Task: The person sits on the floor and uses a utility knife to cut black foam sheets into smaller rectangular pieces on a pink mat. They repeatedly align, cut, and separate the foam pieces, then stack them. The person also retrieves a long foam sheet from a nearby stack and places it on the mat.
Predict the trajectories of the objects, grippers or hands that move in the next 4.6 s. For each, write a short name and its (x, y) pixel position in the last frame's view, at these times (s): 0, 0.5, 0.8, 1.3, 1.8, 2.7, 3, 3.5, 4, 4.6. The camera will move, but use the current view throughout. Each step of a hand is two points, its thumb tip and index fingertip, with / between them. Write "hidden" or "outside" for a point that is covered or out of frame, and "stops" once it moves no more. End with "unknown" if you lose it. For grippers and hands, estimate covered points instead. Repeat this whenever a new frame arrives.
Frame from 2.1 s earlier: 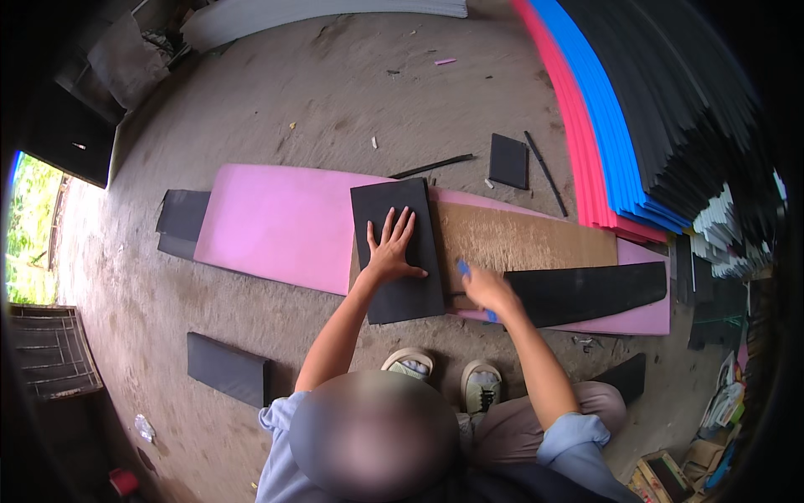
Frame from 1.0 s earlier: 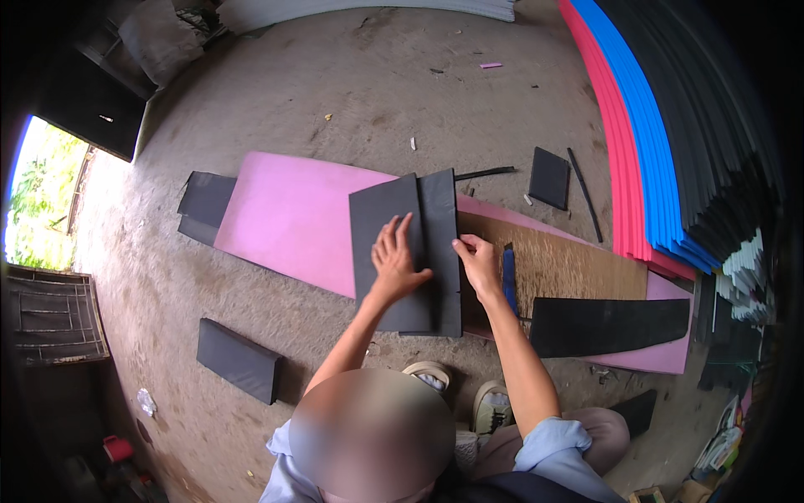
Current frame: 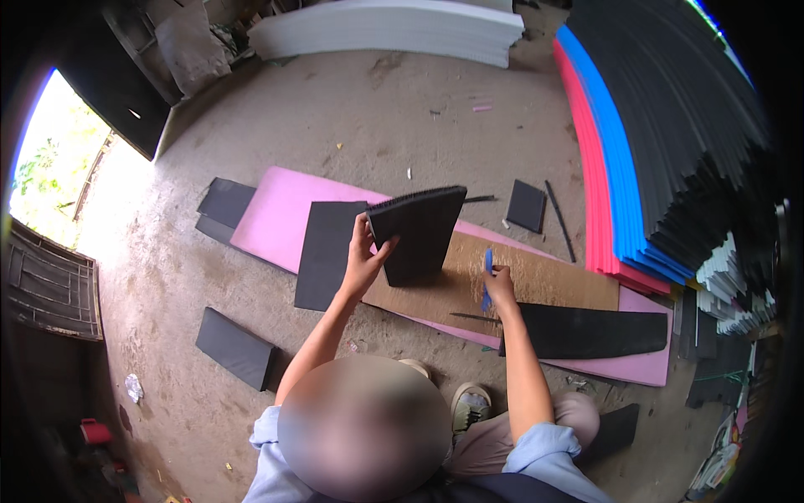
blue utility knife: (487, 277) (558, 254) (528, 269) (497, 274) (481, 275) (466, 265) (464, 260) (456, 263) (453, 262) (448, 268)
black foam rectangle: (418, 234) (427, 266) (424, 281) (429, 290) (431, 286) (428, 287) (430, 285) (427, 279) stops
left hand: (394, 239)/(381, 214) (410, 236)/(424, 210) (402, 251)/(416, 225) (450, 241)/(453, 222) (447, 233)/(451, 217) (445, 237)/(442, 226) (466, 234)/(459, 213) (465, 233)/(451, 219) (458, 229)/(447, 215) (463, 224)/(451, 213)
right hand: (486, 273)/(494, 267) (533, 256)/(543, 221) (510, 267)/(511, 242) (479, 272)/(488, 268) (470, 271)/(481, 267) (463, 276)/(473, 276) (466, 268)/(471, 267) (453, 274)/(460, 277) (449, 275)/(458, 279) (444, 279)/(452, 282)

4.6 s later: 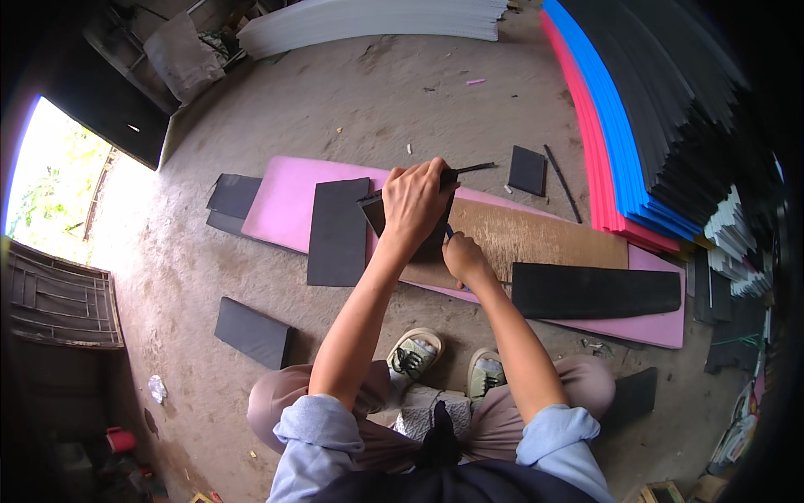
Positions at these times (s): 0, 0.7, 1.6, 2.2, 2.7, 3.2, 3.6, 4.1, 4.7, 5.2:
blue utility knife: (448, 233) (445, 243) (527, 195) hidden hidden (475, 238) stops
black foam rectangle: (423, 234) (419, 230) (410, 187) (450, 196) (416, 181) (315, 207) (243, 308) (252, 331) stops
left hand: (455, 185)/(442, 174) (453, 187)/(439, 176) (343, 140)/(338, 149) (387, 222)/(394, 224) (375, 220)/(372, 209) (321, 245)/(311, 229) (244, 326)/(236, 331) (269, 349)/(250, 355) (274, 334)/(244, 339) (378, 255)/(365, 231)
right hand: (446, 245)/(455, 247) (445, 256)/(451, 259) (518, 198)/(530, 188) (468, 221)/(468, 220) (441, 208)/(443, 186) (363, 228)/(359, 193) (278, 292)/(276, 283) (288, 326)/(281, 313) (285, 309)/(273, 307) (473, 222)/(465, 215)

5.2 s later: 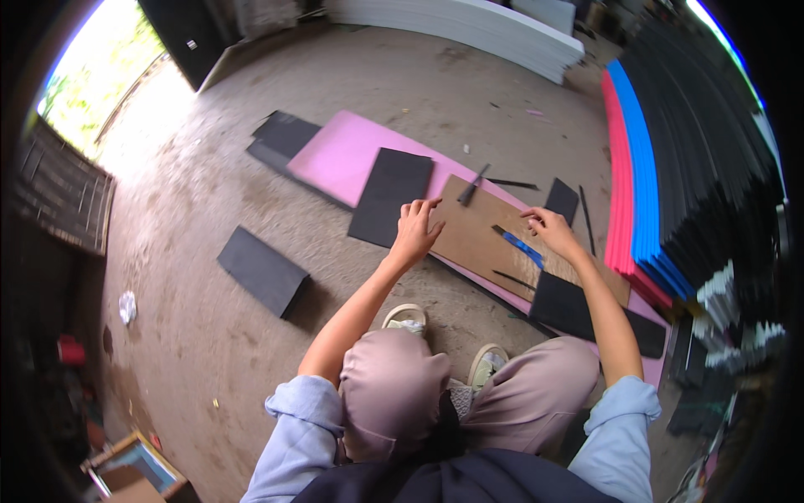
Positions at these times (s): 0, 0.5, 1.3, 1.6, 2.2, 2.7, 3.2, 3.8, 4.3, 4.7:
blue utility knife: (520, 246) (509, 244) (632, 313) (644, 269) (508, 242) (503, 240) (560, 251) (565, 267) stops
black foam template rectangle: (389, 196) (389, 196) (389, 196) (389, 196) (387, 201) (354, 180) (465, 227) (466, 237) (469, 232) (468, 228)
long black foam sheet: (595, 318) (595, 318) (596, 296) (565, 250) (508, 250) (505, 250) (540, 259) (554, 258) stops
left hand: (438, 226)/(435, 201) (444, 255)/(448, 239) (535, 285)/(548, 276) (481, 208)/(479, 207) (370, 236)/(340, 237) (312, 214)/(303, 214) (411, 209)/(406, 198) (419, 233)/(407, 214) (419, 225)/(419, 204) (420, 219)/(419, 197)
right hand: (528, 224)/(522, 217) (517, 256)/(519, 241) (632, 307)/(630, 304) (646, 263)/(641, 258) (501, 250)/(510, 240) (497, 252)/(507, 241) (553, 258)/(564, 250) (513, 258)/(527, 246) (521, 255)/(530, 245) (521, 252)/(530, 241)

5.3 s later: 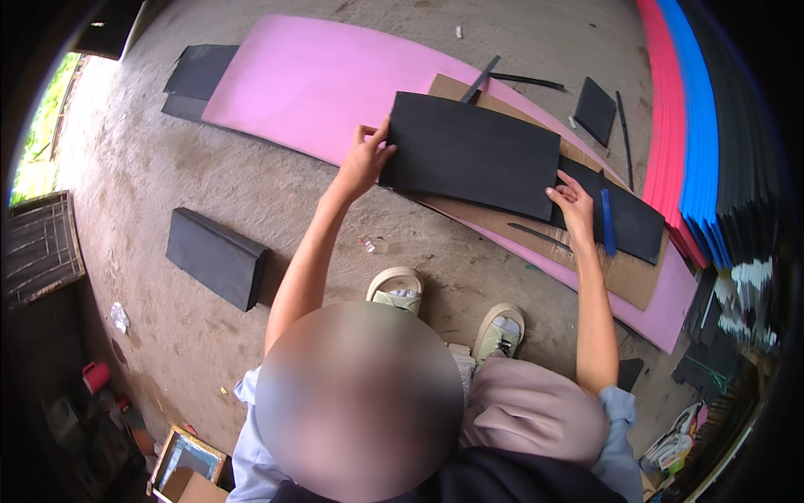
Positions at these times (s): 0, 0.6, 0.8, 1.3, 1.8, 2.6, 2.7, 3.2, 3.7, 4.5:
blue utility knife: (607, 219) (607, 219) (610, 196) (609, 210) (617, 183) (559, 159) (558, 157) (539, 220) (554, 223) (539, 210)
black foam template rectangle: (472, 155) (475, 153) (482, 154) (485, 152) (485, 141) (478, 142) stops
left hand: (393, 148)/(390, 117) (395, 147)/(385, 111) (461, 179)/(465, 130) (507, 214)/(535, 164) (506, 202)/(537, 162) stops
right hand: (548, 191)/(557, 172) (558, 188)/(565, 172) (597, 198)/(609, 184) (595, 222)/(606, 208) (605, 181)/(586, 200) (553, 163)/(554, 172) (550, 163)/(550, 170) (532, 220)/(532, 226) (546, 222)/(543, 231) (529, 213)/(527, 220)

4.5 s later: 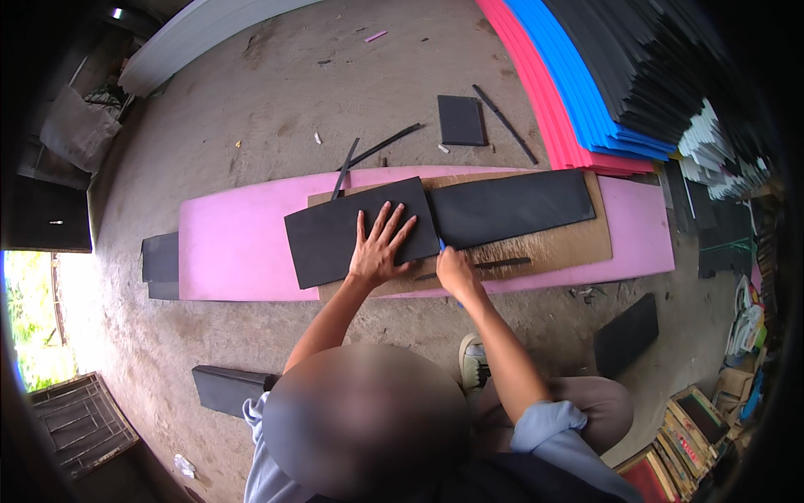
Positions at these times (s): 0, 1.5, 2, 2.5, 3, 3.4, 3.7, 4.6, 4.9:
blue utility knife: (443, 249) (490, 216) (492, 207) (465, 221) (436, 221) (436, 223) (434, 218) (436, 221) (432, 236)
black foam template rectangle: (361, 233) (236, 241) stops
long black foam sheet: (475, 213) (442, 227) (436, 217) (433, 207) (422, 207) (422, 208) (423, 207) (428, 209) (425, 214)
left hand: (412, 264)/(415, 218) (412, 233)/(401, 197) (407, 226)/(405, 211) (402, 212)/(397, 196) (401, 214)/(399, 199) (402, 216)/(399, 200) (402, 217)/(399, 202) (416, 220)/(408, 213) (414, 223)/(410, 214)
right hand: (440, 254)/(446, 259) (486, 219)/(491, 219) (487, 210)/(490, 206) (458, 245)/(469, 227) (438, 232)/(447, 235) (436, 234)/(445, 239) (436, 230)/(445, 233) (438, 232)/(450, 232) (436, 241)/(441, 239)

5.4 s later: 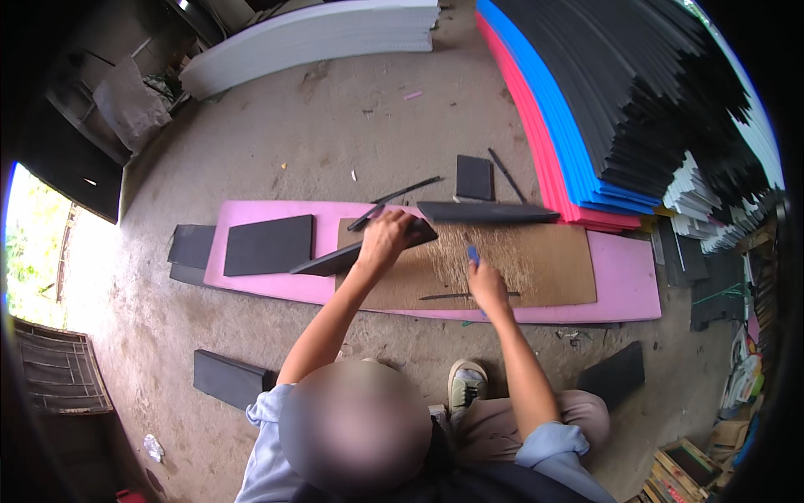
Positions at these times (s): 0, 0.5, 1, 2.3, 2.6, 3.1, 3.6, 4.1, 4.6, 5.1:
blue utility knife: (472, 254) (484, 223) (423, 232) (419, 249) (432, 255) (431, 245) stops
black foam template rectangle: (269, 245) (269, 245) (269, 245) (305, 234) (368, 251) (371, 256) stops
black foam rectangle: (362, 250) (388, 132) (384, 215) (382, 253) (411, 250) (409, 249) (409, 250) hidden hidden hidden
left hand: (416, 232)/(411, 219) (331, 196)/(323, 186) (329, 264)/(328, 269) (313, 289)/(295, 281) (356, 309)/(339, 291) (350, 296)/(330, 276) (357, 290)/(342, 263) stops
right hand: (471, 262)/(476, 269) (471, 211)/(474, 216) (401, 243)/(413, 234) (407, 268)/(415, 263) (418, 273)/(426, 264) (415, 258)/(423, 252) stops

